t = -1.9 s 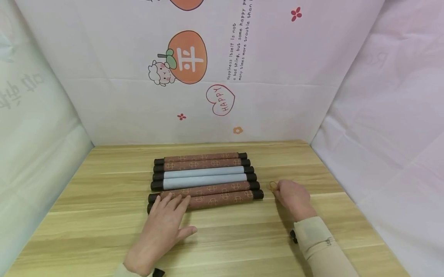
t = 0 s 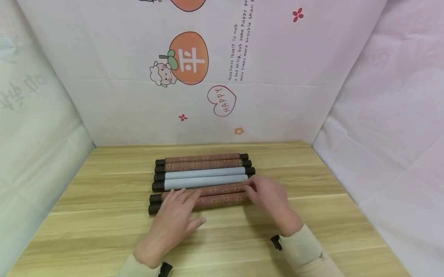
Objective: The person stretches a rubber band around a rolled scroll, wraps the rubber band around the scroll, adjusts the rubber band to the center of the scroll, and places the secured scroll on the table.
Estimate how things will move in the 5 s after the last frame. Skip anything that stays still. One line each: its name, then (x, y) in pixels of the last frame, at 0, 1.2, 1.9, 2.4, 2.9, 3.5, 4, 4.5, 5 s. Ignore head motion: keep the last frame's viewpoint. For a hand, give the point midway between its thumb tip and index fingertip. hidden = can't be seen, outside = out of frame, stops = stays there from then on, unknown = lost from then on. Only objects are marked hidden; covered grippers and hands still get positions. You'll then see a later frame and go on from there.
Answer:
yellow rubber band: hidden (214, 199) (215, 191) (214, 194) (214, 196) (216, 192) (215, 183) (228, 174) (237, 171)
left hand: (207, 205) (218, 192) (214, 191) (208, 187) (218, 195) (218, 195) (224, 190) (222, 192) (216, 198)
right hand: (250, 188) (220, 198) (224, 192) (227, 198) (212, 202) (223, 192) (223, 174) (231, 165) (240, 162)

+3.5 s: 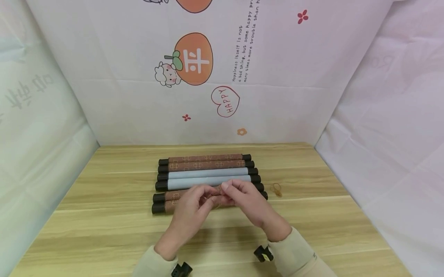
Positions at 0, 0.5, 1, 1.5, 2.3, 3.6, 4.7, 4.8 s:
brown patterned rolled scroll: (210, 198) (210, 198) (210, 198) (210, 198) (209, 198) (207, 199) (202, 201) (199, 202)
yellow rubber band: (219, 192) (219, 183) (232, 174) (240, 171) (243, 172) (245, 175) (250, 175) (251, 175)
left hand: (222, 195) (228, 190) (225, 192) (219, 198) (227, 201) (231, 204) (228, 201) (227, 201)
right hand: (226, 192) (227, 174) (235, 165) (244, 162) (247, 163) (248, 166) (255, 167) (256, 167)

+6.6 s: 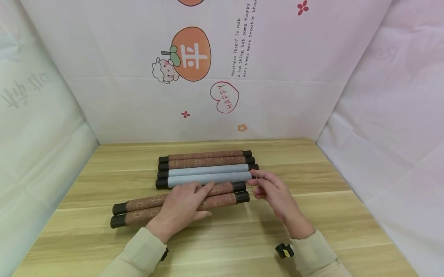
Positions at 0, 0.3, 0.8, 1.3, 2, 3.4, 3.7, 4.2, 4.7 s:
yellow rubber band: (254, 185) (251, 190) (249, 191) (240, 192) (241, 196) (237, 196) (234, 193) (233, 191) (228, 191)
left hand: (217, 198) (215, 199) (214, 199) (216, 201) (222, 205) (228, 205) (227, 203) (221, 194) (219, 192)
right hand: (258, 177) (254, 180) (250, 183) (244, 187) (241, 192) (239, 189) (241, 185) (238, 190) (229, 207)

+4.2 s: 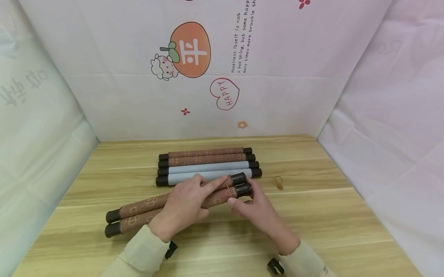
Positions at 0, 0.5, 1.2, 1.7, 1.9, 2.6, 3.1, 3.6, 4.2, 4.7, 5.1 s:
brown patterned rolled scroll: (180, 204) (176, 202) (177, 203) (169, 198) (167, 197) (174, 201) (168, 195) (163, 191) (170, 189) (178, 192) (176, 195)
yellow rubber band: (233, 189) (229, 189) (224, 186) (222, 189) (221, 189) (217, 196) (218, 189) (215, 181) (223, 177) (227, 188) (226, 189)
left hand: (222, 192) (219, 190) (219, 189) (210, 181) (207, 180) (213, 186) (205, 178) (199, 171) (202, 171) (210, 184) (207, 189)
right hand: (239, 188) (230, 205) (229, 195) (230, 209) (230, 215) (223, 224) (233, 227) (245, 219) (255, 202) (249, 182) (244, 178)

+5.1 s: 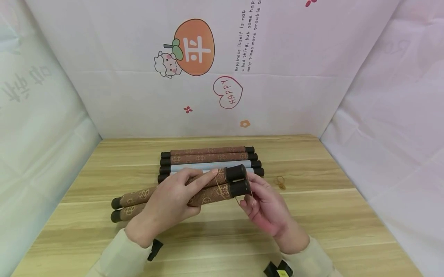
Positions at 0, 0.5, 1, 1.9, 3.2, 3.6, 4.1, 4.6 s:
brown patterned rolled scroll: (180, 194) (174, 196) (170, 196) (168, 196) (165, 204) (164, 206) stops
yellow rubber band: (230, 189) (227, 191) (234, 193) (229, 192) (222, 185) (223, 185) (225, 188) (228, 198)
right hand: (248, 178) (245, 173) (236, 180) (230, 188) (237, 189) (233, 186) (233, 176) (236, 173)

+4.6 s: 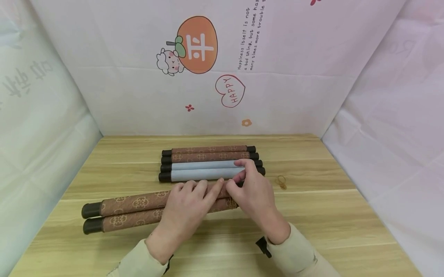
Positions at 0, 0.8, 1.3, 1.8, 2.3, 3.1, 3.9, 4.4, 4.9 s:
brown patterned rolled scroll: (166, 208) (168, 205) (170, 205) (174, 209) (175, 210) (181, 210) (196, 204) (200, 201) (197, 200)
yellow rubber band: (230, 198) (228, 198) (230, 200) (229, 202) hidden hidden hidden hidden (245, 197)
left hand: (219, 187) (215, 198) (216, 196) (215, 199) (216, 198) (218, 198) (201, 199) (188, 201) (187, 200)
right hand: (238, 173) (232, 193) (231, 199) (226, 202) (222, 207) (226, 207) (240, 204) (242, 200) (246, 198)

